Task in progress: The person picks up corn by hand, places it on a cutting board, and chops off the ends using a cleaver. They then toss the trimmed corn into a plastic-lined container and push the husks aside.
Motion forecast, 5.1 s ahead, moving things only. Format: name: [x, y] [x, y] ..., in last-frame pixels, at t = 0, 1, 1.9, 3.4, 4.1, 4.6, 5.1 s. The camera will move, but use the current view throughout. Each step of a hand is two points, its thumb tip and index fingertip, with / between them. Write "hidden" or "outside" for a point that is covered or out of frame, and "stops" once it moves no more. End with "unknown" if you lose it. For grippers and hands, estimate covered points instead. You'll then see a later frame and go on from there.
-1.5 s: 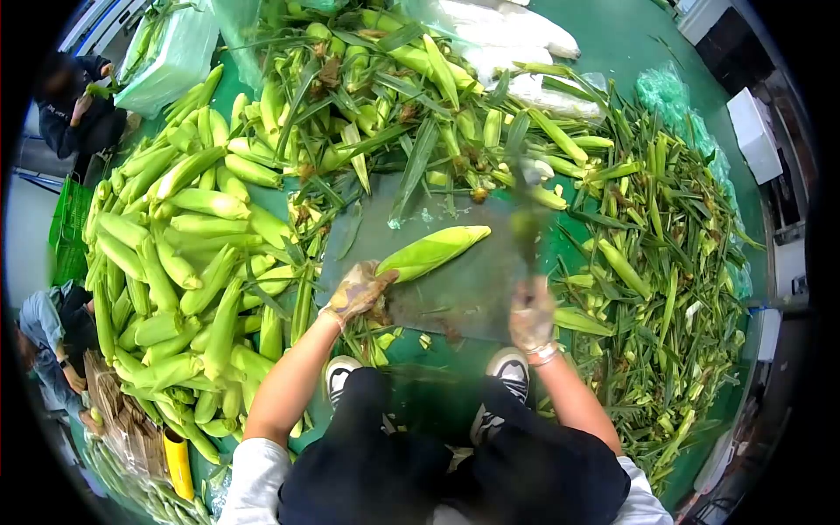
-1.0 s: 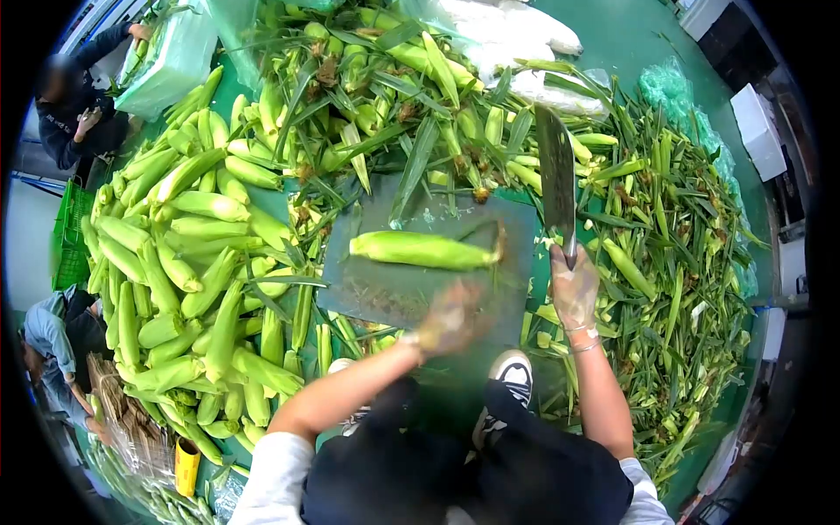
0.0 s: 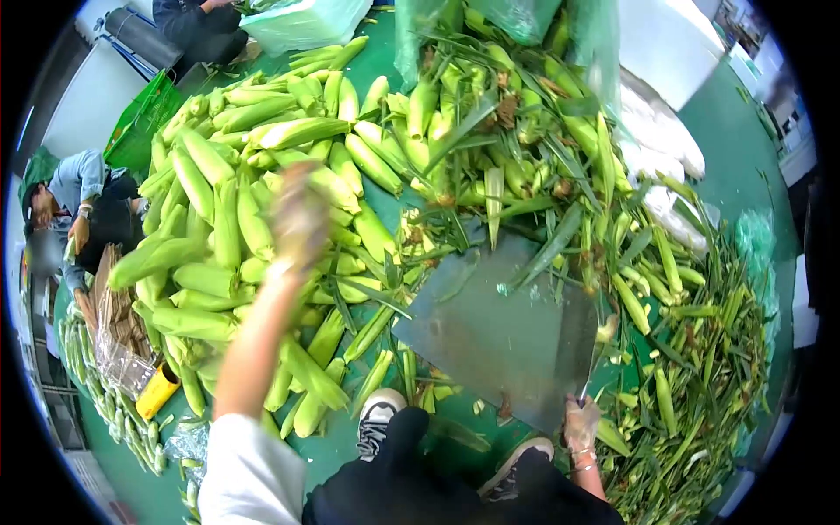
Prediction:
steel cleaver: [575, 344] [611, 359] [590, 346] [583, 389] [583, 389] [528, 338] [535, 324]
green ear of corn: hidden [544, 344] [511, 328] [512, 351] [488, 377] hidden hidden
left hand: [327, 184]/[320, 162] [500, 363]/[497, 343] [492, 355]/[483, 330] [514, 369]/[513, 355] [483, 413]/[499, 385] [169, 258]/[166, 250] [450, 194]/[449, 189]
right hand: [569, 398]/[574, 404] [606, 393]/[605, 402] [558, 379]/[563, 385] [500, 427]/[510, 424] [530, 399]/[529, 401] [532, 378]/[538, 367] [552, 386]/[565, 373]

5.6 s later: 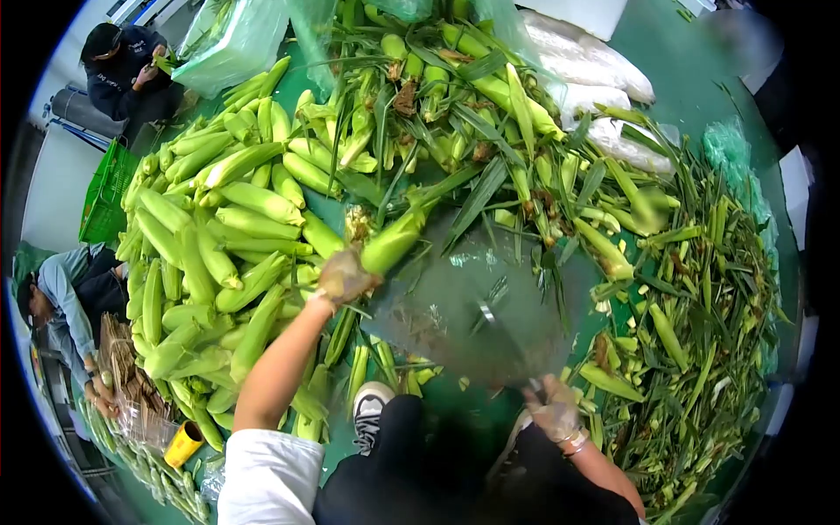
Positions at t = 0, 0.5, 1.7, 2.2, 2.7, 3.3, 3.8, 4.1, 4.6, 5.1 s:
steel cleaver: [505, 339] [585, 308] [517, 319] [629, 291] [669, 350] [494, 310] [506, 318] [516, 330] [621, 262] [625, 267]
green ear of corn: [394, 241] [500, 332] [447, 346] [459, 305] [206, 338] hidden hidden hidden hidden hidden
green ear of corn: hidden hidden hidden hidden hidden [343, 140] [352, 135] [318, 206] [496, 304] [492, 273]
left hand: [382, 274]/[367, 251] [476, 369]/[479, 342] [461, 338]/[474, 339] [427, 291]/[428, 287] [182, 340]/[173, 320] [330, 155]/[329, 164] [344, 173]/[347, 168] [352, 280]/[354, 269] [432, 289]/[431, 279] [454, 321]/[435, 305]
right hand: [526, 393]/[538, 383] [578, 357]/[587, 358] [521, 358]/[531, 363] [552, 357]/[560, 355] [643, 383]/[641, 388] [519, 369]/[524, 368] [524, 377]/[528, 379] [528, 384]/[534, 386] [584, 348]/[592, 351] [598, 331]/[603, 340]

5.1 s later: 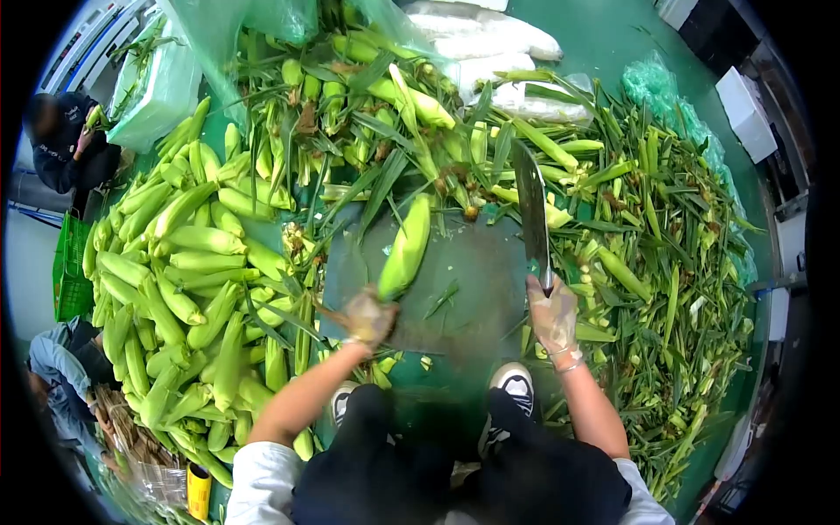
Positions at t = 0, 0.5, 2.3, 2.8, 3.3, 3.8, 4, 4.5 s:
steel cleaver: [532, 213] [577, 216] [616, 249] [436, 284] [441, 271] [432, 330] [435, 310] [486, 191]
green ear of corn: [406, 249] [471, 230] [169, 329] [175, 298] stops
green ear of corn: hidden hidden [262, 193] [262, 193] [259, 189] [385, 291] [382, 312] [376, 298]
left hand: [395, 305]/[375, 295] [446, 231]/[448, 212] [211, 368]/[194, 354] [164, 205]/[160, 194] [276, 186]/[284, 184] [378, 338]/[377, 331] [368, 353]/[352, 339] [396, 288]/[386, 278]
right hand: [528, 281]/[539, 288] [566, 287]/[571, 299] [622, 264]/[624, 248] [460, 334]/[469, 332] [456, 330]/[458, 321] [472, 371]/[486, 364] [464, 349]/[479, 343] [467, 290]/[476, 297]

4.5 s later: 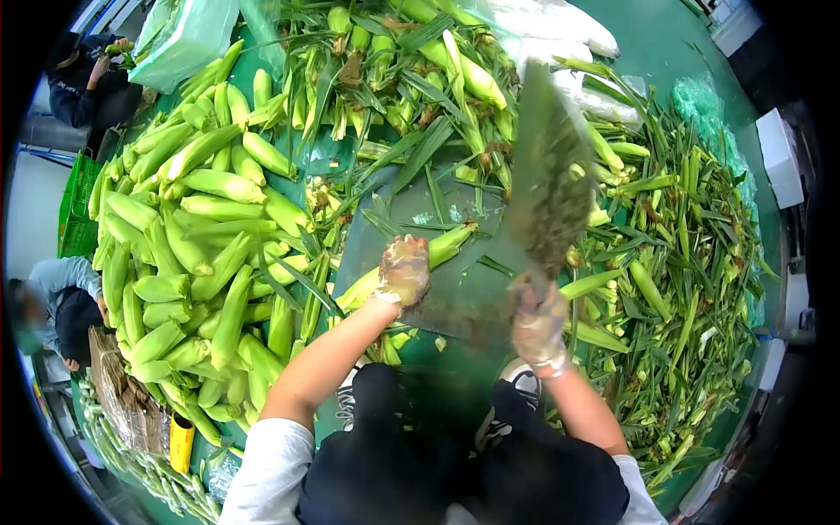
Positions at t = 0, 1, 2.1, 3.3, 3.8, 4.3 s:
steel cleaver: [549, 177] [503, 259] [452, 239] hidden [486, 256] [497, 252]
green ear of corn: [400, 269] [419, 259] [416, 269] hidden hidden hidden
left hand: [423, 262]/[415, 249] [423, 278]/[413, 245] [397, 267]/[399, 269] unknown
right hand: [513, 281]/[518, 289] [503, 310]/[516, 315] [456, 276]/[454, 282] unknown

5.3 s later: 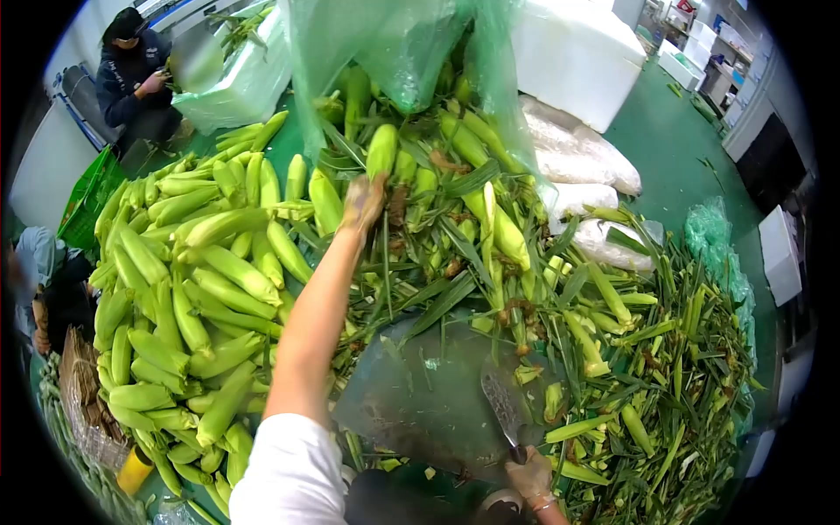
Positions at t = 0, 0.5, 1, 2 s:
green ear of corn: [381, 154] [224, 394] hidden hidden
left hand: [381, 184]/[378, 186] [219, 407]/[232, 391] [113, 241]/[112, 233] [372, 362]/[379, 356]
right hand: [507, 461]/[516, 457] [470, 455]/[482, 451] [482, 463]/[493, 460] [506, 485]/[509, 487]

